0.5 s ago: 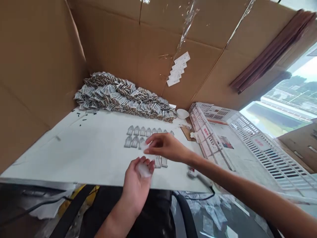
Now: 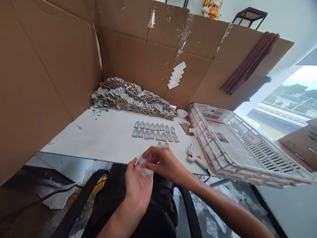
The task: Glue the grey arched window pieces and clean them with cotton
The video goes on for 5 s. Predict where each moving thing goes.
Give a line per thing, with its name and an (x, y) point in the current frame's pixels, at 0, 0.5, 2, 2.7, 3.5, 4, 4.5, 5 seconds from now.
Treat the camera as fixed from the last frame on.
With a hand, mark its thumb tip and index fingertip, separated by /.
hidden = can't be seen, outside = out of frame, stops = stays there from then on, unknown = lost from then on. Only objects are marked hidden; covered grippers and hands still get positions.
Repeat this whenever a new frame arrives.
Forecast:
stack of translucent white sheets: (145, 169) (145, 175) (143, 175) (137, 169) hidden hidden hidden (141, 166)
left hand: (138, 158)/(141, 153) (142, 165)/(145, 163) (140, 155)/(146, 162) (130, 154)/(142, 155) (132, 156)/(140, 157) (123, 153)/(133, 158) (129, 155)/(138, 157) (140, 154)/(145, 155)
right hand: (141, 167)/(142, 160) (155, 176)/(151, 166) (145, 177)/(139, 168) (141, 168)/(134, 165) (138, 172)/(134, 167) (134, 169)/(129, 165) (135, 170)/(133, 169) (142, 172)/(135, 162)

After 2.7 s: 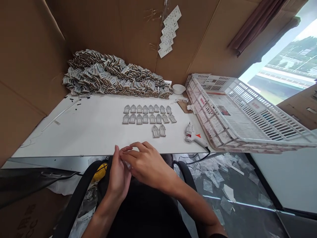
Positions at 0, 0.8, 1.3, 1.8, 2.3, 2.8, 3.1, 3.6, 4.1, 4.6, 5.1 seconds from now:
stack of translucent white sheets: (127, 164) hidden hidden hidden (130, 161) (138, 155) stops
left hand: (117, 147)/(131, 148) (119, 150)/(128, 150) (109, 149)/(121, 152) (117, 149)/(127, 150) (127, 148)/(133, 148) (134, 147)/(141, 148) (141, 154)/(144, 154) (144, 158)/(146, 156) (145, 160)/(138, 147) (143, 158)/(140, 147) (142, 156)/(140, 148)
right hand: (131, 162)/(123, 160) (128, 167)/(122, 163) (122, 165)/(116, 161) (124, 166)/(122, 164) (132, 167)/(122, 157) (138, 161)/(131, 151) (142, 160)/(131, 152) (142, 163)/(131, 149) (138, 163)/(135, 152) (139, 166)/(136, 156) (140, 168)/(138, 154)

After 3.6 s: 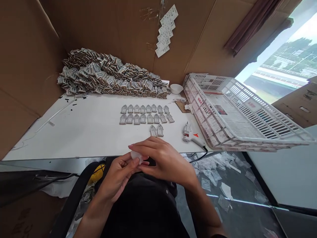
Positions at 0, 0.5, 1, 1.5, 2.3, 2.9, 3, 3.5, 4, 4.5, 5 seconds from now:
stack of translucent white sheets: (137, 157) (134, 155) (136, 157) (136, 156) (118, 153) (106, 155) (107, 156) (118, 162) (112, 155) (128, 162) (130, 169)
left hand: (141, 159)/(143, 157) (142, 161)/(135, 148) (140, 159)/(138, 147) (139, 156)/(137, 148) (112, 156)/(117, 146) (108, 156)/(107, 148) (109, 157)/(107, 149) (126, 164)/(121, 153) (117, 157)/(118, 148) (132, 164)/(137, 159) (133, 171)/(145, 166)
right hand: (139, 164)/(128, 150) (135, 164)/(132, 153) (136, 167)/(133, 157) (137, 169)/(134, 155) (128, 154)/(127, 144) (113, 160)/(114, 150) (112, 161)/(113, 151) (122, 159)/(123, 155) (126, 163)/(126, 149) (135, 168)/(117, 155) (137, 169)/(118, 166)

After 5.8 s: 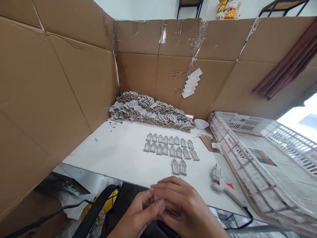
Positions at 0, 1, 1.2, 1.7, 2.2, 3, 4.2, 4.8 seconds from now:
stack of translucent white sheets: (159, 202) (159, 195) (160, 193) (161, 196) (156, 190) (170, 167) (168, 167) (168, 166)
left hand: (162, 201)/(171, 200) (167, 190)/(172, 200) (167, 190)/(173, 198) (165, 191)/(170, 195) (166, 188)/(168, 188) (179, 166)/(178, 166) (178, 164)/(176, 166) (178, 163)/(175, 166)
right hand: (163, 208)/(149, 196) (163, 204)/(151, 186) (163, 203)/(151, 185) (161, 205)/(151, 189) (165, 196)/(161, 184) (188, 160)/(188, 158) stops

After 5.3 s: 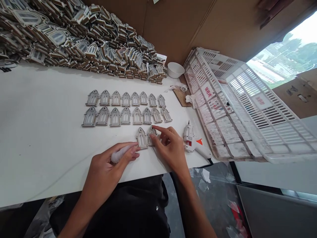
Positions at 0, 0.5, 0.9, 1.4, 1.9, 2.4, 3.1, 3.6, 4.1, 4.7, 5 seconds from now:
stack of translucent white sheets: (120, 155) (120, 155) (117, 152) (114, 151) (111, 150) (111, 151) (118, 155) (113, 147) (115, 146) stops
left hand: (136, 145)/(135, 146) (135, 147)/(134, 145) (135, 146)/(133, 148) (133, 142)/(132, 144) (130, 140)/(129, 142) (129, 140)/(128, 142) (137, 148)/(136, 150) (130, 140)/(130, 139) (119, 136)/(126, 136) (124, 139)/(126, 135) (124, 139)/(126, 135)
right hand: (152, 134)/(152, 126) (152, 132)/(152, 126) (136, 150)/(133, 141) (137, 141)/(135, 134) (145, 136)/(140, 133) (144, 136)/(139, 134) (139, 148)/(133, 146) (150, 133)/(147, 135) (149, 134)/(145, 136) (160, 132)/(159, 132) (159, 133)/(157, 133)

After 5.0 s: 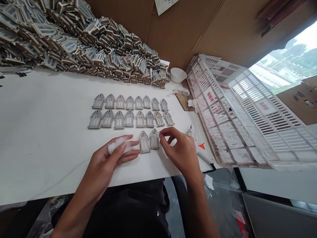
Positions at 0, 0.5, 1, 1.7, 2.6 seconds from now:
stack of translucent white sheets: (118, 146) (118, 147) (116, 145) (140, 106) (143, 111)
single translucent white sheet: (159, 138) (193, 104) (168, 111) (167, 114) hidden
left hand: (128, 141)/(129, 137) (127, 142)/(130, 138) (130, 137)/(129, 137) (154, 100)/(149, 101) (157, 105)/(151, 107)
right hand: (162, 136)/(159, 136) (198, 108)/(194, 107) (170, 109)/(168, 110) (170, 112)/(166, 113) (158, 107)/(154, 105)

